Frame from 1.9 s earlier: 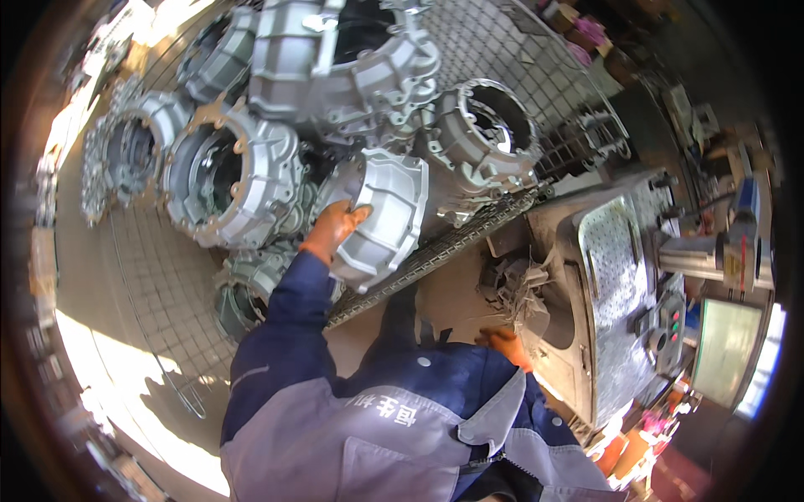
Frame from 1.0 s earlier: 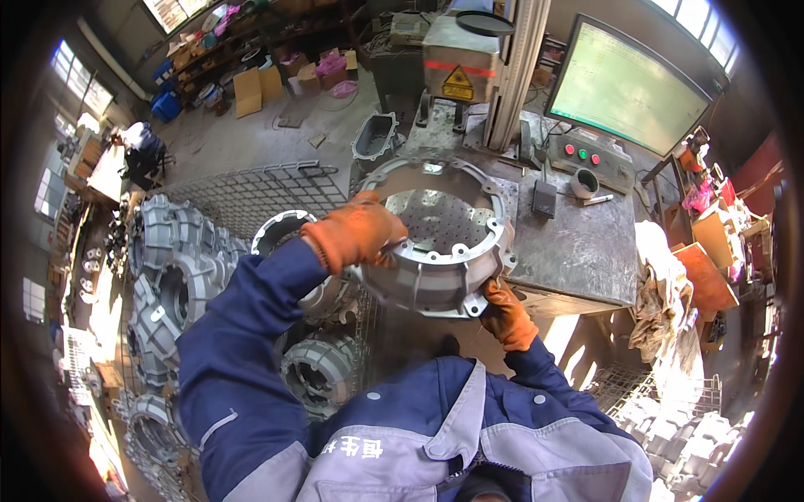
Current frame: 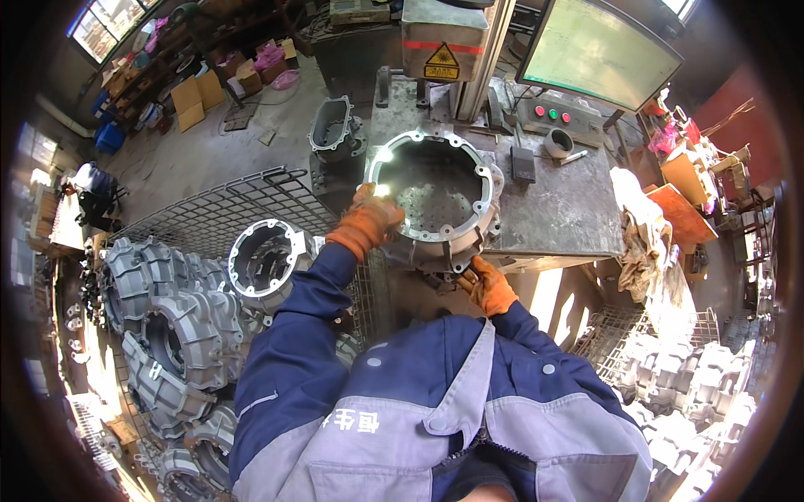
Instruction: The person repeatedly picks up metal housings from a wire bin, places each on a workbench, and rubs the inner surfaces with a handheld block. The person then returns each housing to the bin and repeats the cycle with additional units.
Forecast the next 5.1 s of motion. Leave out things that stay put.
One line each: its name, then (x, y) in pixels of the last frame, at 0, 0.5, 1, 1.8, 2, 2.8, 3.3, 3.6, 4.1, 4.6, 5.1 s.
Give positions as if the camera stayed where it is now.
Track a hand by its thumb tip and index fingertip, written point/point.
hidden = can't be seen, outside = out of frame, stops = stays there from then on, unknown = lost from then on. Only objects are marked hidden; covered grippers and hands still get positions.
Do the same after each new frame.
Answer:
round cast metal housing: (433, 201) (429, 199) (424, 198) (419, 195) (416, 196) stops
left hand: (384, 230)/(387, 224) (379, 232)/(386, 220) (382, 231)/(378, 229) (380, 232)/(381, 225) (389, 247)/(395, 219) (408, 252)/(408, 236) (408, 245)/(409, 234) (412, 247)/(409, 236) (409, 244)/(407, 231) stops
right hand: (475, 260)/(476, 264) (466, 270)/(459, 270) (470, 264)/(461, 258) (461, 261)/(457, 263) (510, 209)/(514, 193) (492, 217)/(497, 214) (470, 305)/(484, 307) (475, 311)/(485, 311) (465, 301)/(471, 299) (453, 266)/(439, 275) (440, 257)/(429, 267)

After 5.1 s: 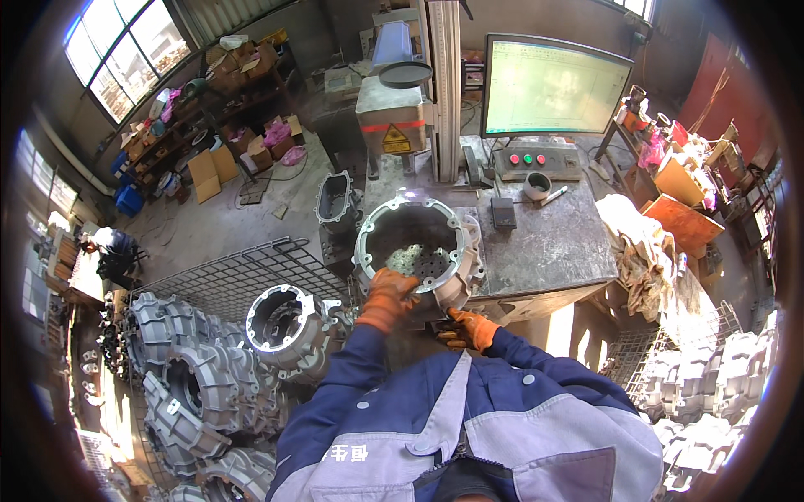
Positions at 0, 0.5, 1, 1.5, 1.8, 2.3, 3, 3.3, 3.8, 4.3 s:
round cast metal housing: (416, 255) (414, 249) (407, 250) (410, 252) (434, 252) (565, 272) (567, 248) stops
round cast metal housing: (290, 328) (290, 328) (290, 328) (290, 328) (290, 328) (290, 328) (290, 328) (290, 328) (286, 326) (298, 344)
left hand: (414, 297)/(411, 289) (435, 286)/(433, 258) (439, 289)/(430, 278) (438, 288)/(427, 282) (463, 301)/(449, 293) (569, 325)/(567, 313) (433, 317)/(421, 306) (325, 319)/(302, 313) (315, 312)/(302, 314) (284, 348)/(285, 341)
right hand: (450, 310)/(440, 321) (448, 315)/(439, 326) (420, 334)/(422, 313) (419, 333)/(424, 318) (446, 332)/(444, 327) (529, 364)/(531, 357) (527, 335)/(522, 335) (498, 343)/(494, 342) (475, 370)/(474, 368) (407, 382)/(401, 363)

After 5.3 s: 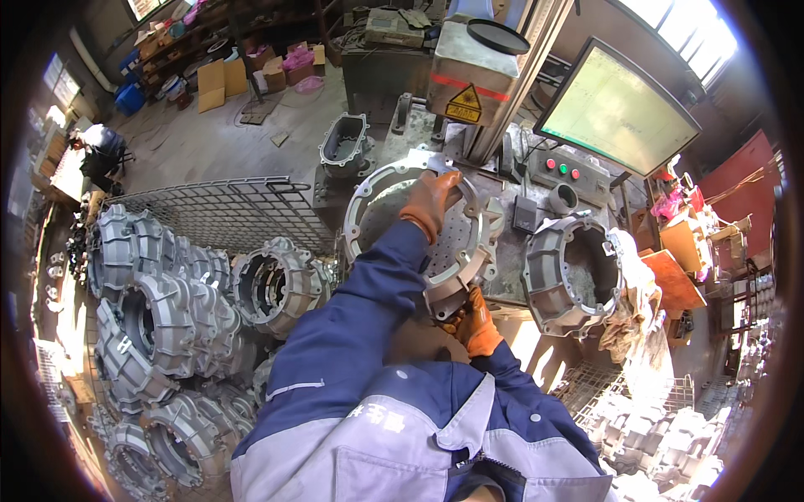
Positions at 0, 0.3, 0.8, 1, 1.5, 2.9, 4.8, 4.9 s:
round cast metal housing: (573, 274) (573, 274) (573, 274) (573, 274) (573, 274) (573, 274) (592, 405) (587, 415)
left hand: (451, 176)/(453, 178) (463, 176)/(462, 185) (409, 291)/(404, 265) (414, 285)/(401, 268) (418, 286)/(406, 266) (414, 288)/(403, 269) (588, 435)/(594, 422) (582, 451)/(588, 437)
right hand: (474, 286)/(455, 291) (477, 279)/(452, 287) (453, 308)/(440, 308) (446, 305)/(441, 305) (449, 305)/(444, 304) (517, 234)/(524, 222) (533, 421)/(529, 408) (527, 430)/(524, 417)

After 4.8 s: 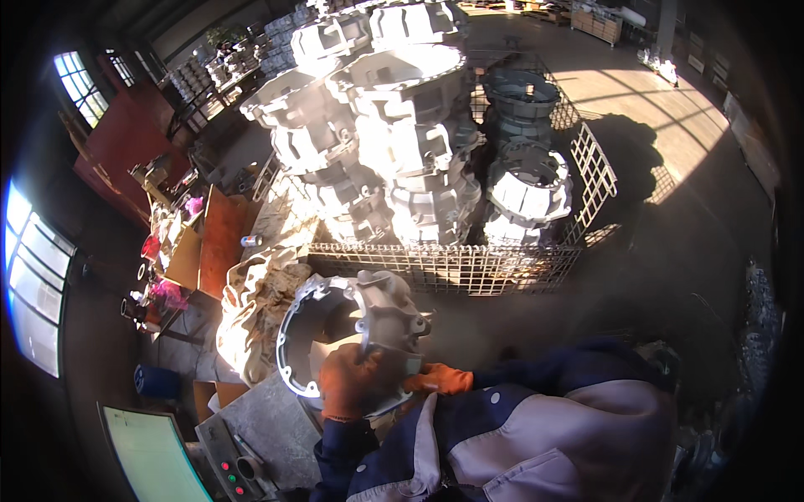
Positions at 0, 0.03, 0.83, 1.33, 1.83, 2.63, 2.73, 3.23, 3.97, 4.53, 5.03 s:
round cast metal housing: (352, 339) (364, 331) (541, 147) (523, 87) (517, 95) (517, 95) (517, 95) hidden hidden hidden hidden
round cast metal housing: hidden hidden hidden hidden hidden outside outside outside outside (306, 455) (292, 445)
left hand: (376, 356)/(361, 359) (393, 346)/(377, 348) (574, 167)/(565, 157) (547, 86)/(537, 80) (542, 89)/(535, 73) (483, 307)/(477, 309) (485, 329)/(478, 332) (401, 501)/outside outside (341, 417)/(341, 428) (307, 414)/(302, 417)
right hand: (413, 383)/(407, 390) (424, 376)/(418, 382) (558, 208)/(550, 209) (542, 109)/(537, 115) (547, 179)/(541, 180) (489, 249)/(489, 266) (477, 265)/(479, 282) (417, 428)/(417, 433) outside (369, 407)/(373, 410) (364, 404)/(369, 403)

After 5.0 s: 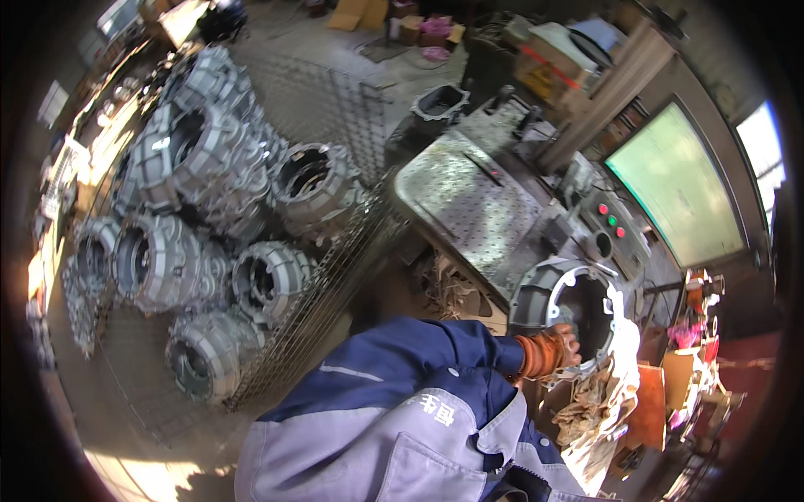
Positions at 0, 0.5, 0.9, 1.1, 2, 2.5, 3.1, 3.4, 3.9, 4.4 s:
round cast metal housing: (315, 187) (315, 187) (318, 184) (318, 183) (335, 190) (462, 177) (464, 195) stops
left hand: (558, 359)/(562, 355) (354, 207)/(342, 200) (352, 189)/(340, 188) (348, 187)/(336, 188) (348, 196)/(335, 197) (473, 221)/(461, 206) (466, 249)/(458, 236) (478, 250)/(469, 238) stops
right hand: (499, 369)/(493, 365) (469, 332)/(468, 332) (459, 337)/(459, 338) (449, 340)/(449, 341) (363, 244)/(357, 242) (447, 259)/(448, 259) (444, 275)/(436, 280) (438, 285)/(431, 288) (445, 286)/(439, 287) (448, 288)/(443, 289)

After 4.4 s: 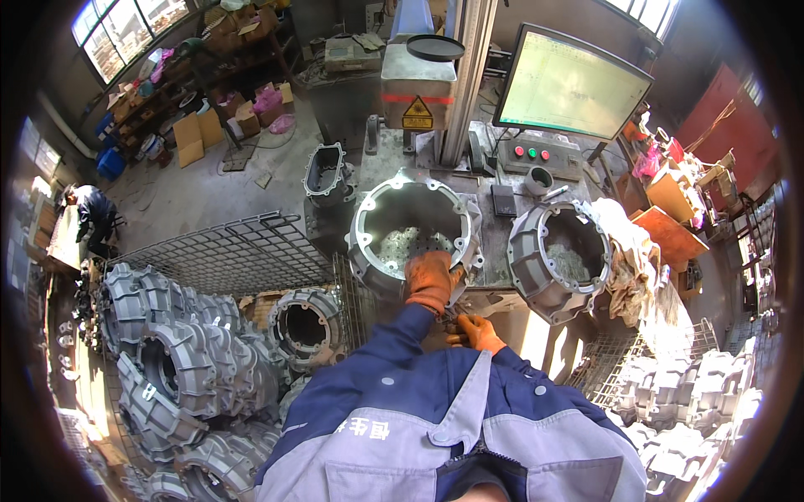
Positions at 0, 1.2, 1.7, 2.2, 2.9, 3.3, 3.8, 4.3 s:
round cast metal housing: (560, 260) (560, 260) (569, 254) (573, 266) outside outside outside outside
left hand: (461, 270)/(443, 266) (452, 278)/(440, 259) (567, 293)/(570, 268) (572, 306)/(565, 292) (647, 493)/outside (613, 501)/outside (565, 500)/(564, 501) (564, 477)/(559, 473)
right hand: (459, 316)/(456, 319) (492, 236)/(493, 229) (555, 322)/(539, 316) (520, 321)/(529, 314) outside/(554, 487) outside outside outside

